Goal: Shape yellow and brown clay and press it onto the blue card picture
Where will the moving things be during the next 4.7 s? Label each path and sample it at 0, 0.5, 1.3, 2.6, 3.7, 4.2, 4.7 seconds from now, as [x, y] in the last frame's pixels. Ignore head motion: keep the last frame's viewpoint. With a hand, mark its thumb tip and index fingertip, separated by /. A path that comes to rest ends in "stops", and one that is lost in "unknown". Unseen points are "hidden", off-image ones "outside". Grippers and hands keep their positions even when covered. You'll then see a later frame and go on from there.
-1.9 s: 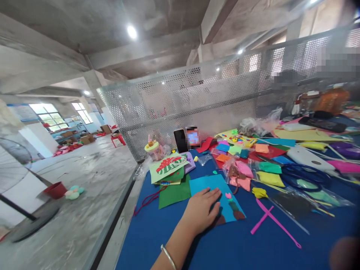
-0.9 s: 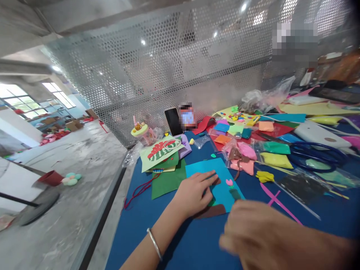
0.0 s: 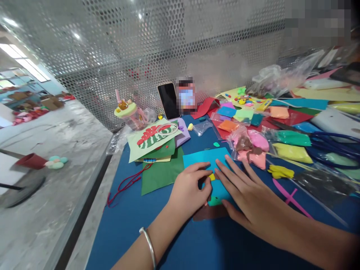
left hand: [208, 179]/[217, 175] [206, 174]/[215, 170] [215, 181]/[217, 175] [218, 188]/[216, 176] [211, 179]/[220, 173] [201, 178]/[211, 173] [208, 192]/[214, 181]
right hand: [223, 196]/[213, 174] [219, 199]/[211, 174] [227, 193]/[216, 174] [229, 199]/[218, 176] [231, 200]/[216, 183] [232, 198]/[217, 182] [233, 196]/[216, 181]

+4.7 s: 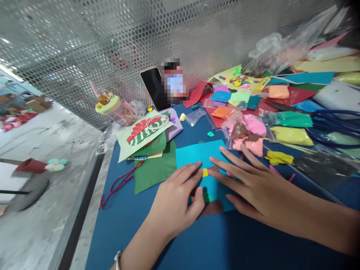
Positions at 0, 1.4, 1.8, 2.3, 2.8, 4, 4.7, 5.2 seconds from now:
short pink plastic clay sculpting tool: [291, 178] [291, 178] [291, 178] [291, 178] [291, 178] [260, 171] [256, 135] [263, 183]
left hand: [201, 188]/[207, 175] [220, 202]/[206, 172] [212, 181]/[209, 168] [206, 173]/[207, 171] [197, 195]/[188, 169] [220, 198]/[214, 182] [223, 195]/[223, 187] [249, 210]/[240, 189]
right hand: [227, 190]/[209, 175] [220, 191]/[207, 170] [223, 185]/[210, 165] [262, 152]/[242, 150] [308, 192]/[299, 192] [270, 177]/[265, 167] [270, 140]/[265, 128] [286, 172]/[268, 160]

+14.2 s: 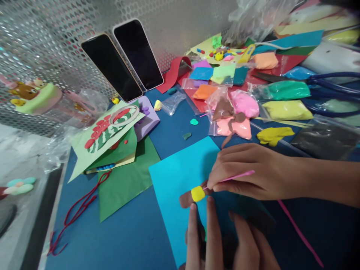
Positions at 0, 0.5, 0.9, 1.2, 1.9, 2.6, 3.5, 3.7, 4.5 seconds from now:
short pink plastic clay sculpting tool: [231, 178] [234, 178] [230, 178] [234, 177] [235, 172] [237, 173] [236, 170] [238, 169] [245, 167]
right hand: [215, 187]/[213, 192] [218, 185]/[216, 191] [217, 184]/[215, 191] [219, 182]/[220, 191] [223, 176]/[225, 190] [223, 175]/[227, 189] [226, 171]/[229, 184] [227, 173]/[231, 185] [226, 176]/[229, 187]

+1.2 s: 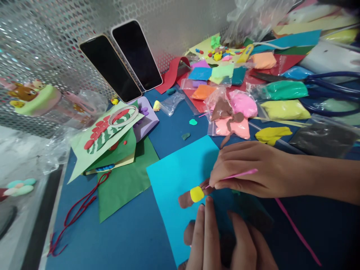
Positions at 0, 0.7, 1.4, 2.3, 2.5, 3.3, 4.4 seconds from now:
short pink plastic clay sculpting tool: [232, 177] [233, 172] [235, 173] [234, 170] [236, 169] [242, 167] [236, 161]
right hand: [217, 182]/[218, 191] [221, 177]/[223, 190] [221, 176]/[225, 189] [224, 172]/[227, 184] [225, 173]/[229, 185] [224, 176]/[226, 187] [224, 170]/[225, 179]

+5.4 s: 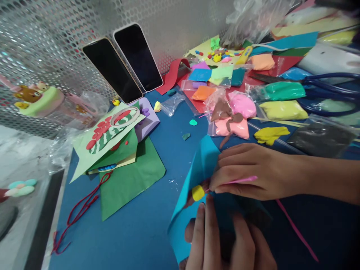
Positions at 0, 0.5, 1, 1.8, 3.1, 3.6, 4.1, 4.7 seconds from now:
short pink plastic clay sculpting tool: [232, 182] [234, 183] [231, 184] [235, 182] [237, 178] [237, 174] stops
left hand: [239, 223]/[239, 223] [232, 224]/[239, 215] [232, 223]/[236, 213] [237, 220]/[237, 213] unknown
right hand: [217, 189]/[214, 194] [218, 189]/[214, 193] [216, 191]/[211, 192] [220, 189]/[216, 193] [223, 183]/[219, 189] [224, 181]/[223, 187] [225, 174]/[229, 187] [223, 182]/[222, 187]

